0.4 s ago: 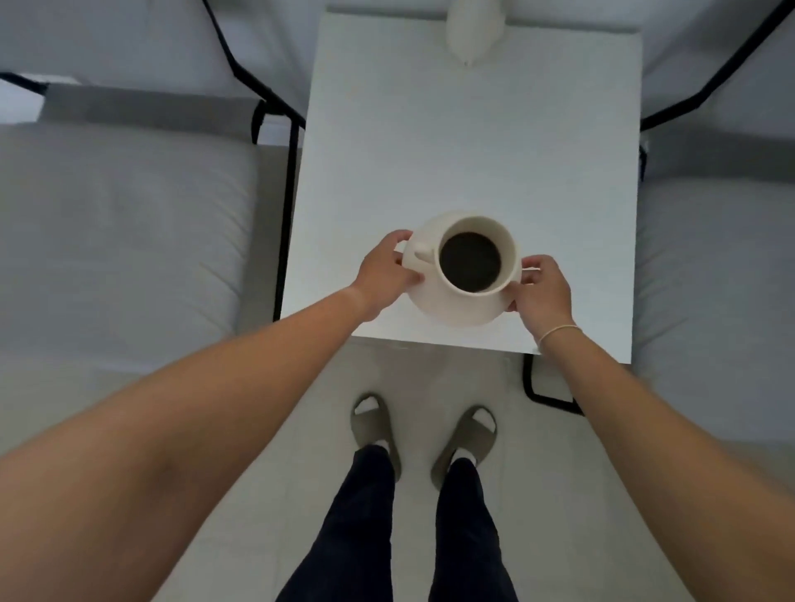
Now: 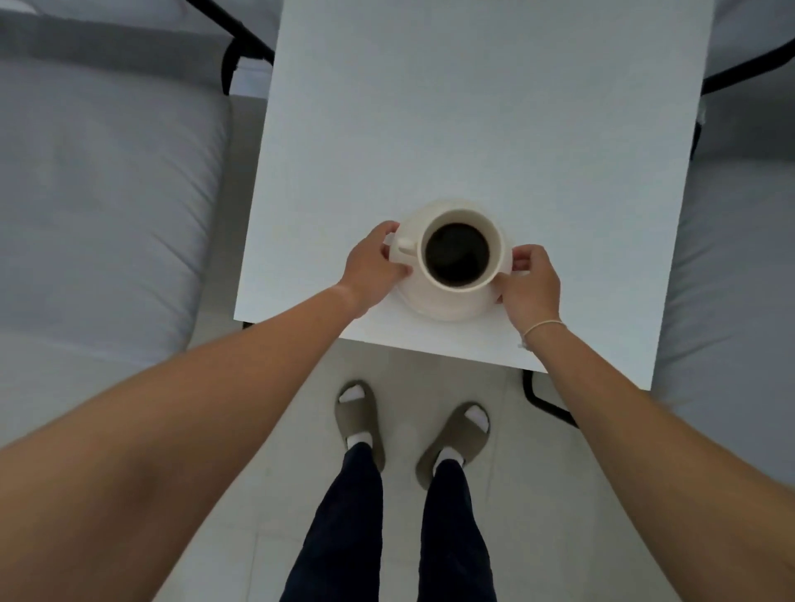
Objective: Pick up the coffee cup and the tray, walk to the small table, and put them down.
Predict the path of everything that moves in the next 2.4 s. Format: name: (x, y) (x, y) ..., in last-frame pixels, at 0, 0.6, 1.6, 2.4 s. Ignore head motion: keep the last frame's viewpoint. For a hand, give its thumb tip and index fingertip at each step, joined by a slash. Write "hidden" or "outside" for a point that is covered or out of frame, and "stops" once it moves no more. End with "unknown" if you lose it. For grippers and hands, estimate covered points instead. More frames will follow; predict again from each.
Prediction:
left hand: (410, 268)/(409, 234) (415, 264)/(406, 231) (401, 260)/(387, 220) (392, 290)/(377, 239)
right hand: (491, 271)/(505, 256) (494, 269)/(507, 257) (506, 264)/(520, 243) (513, 298)/(535, 265)

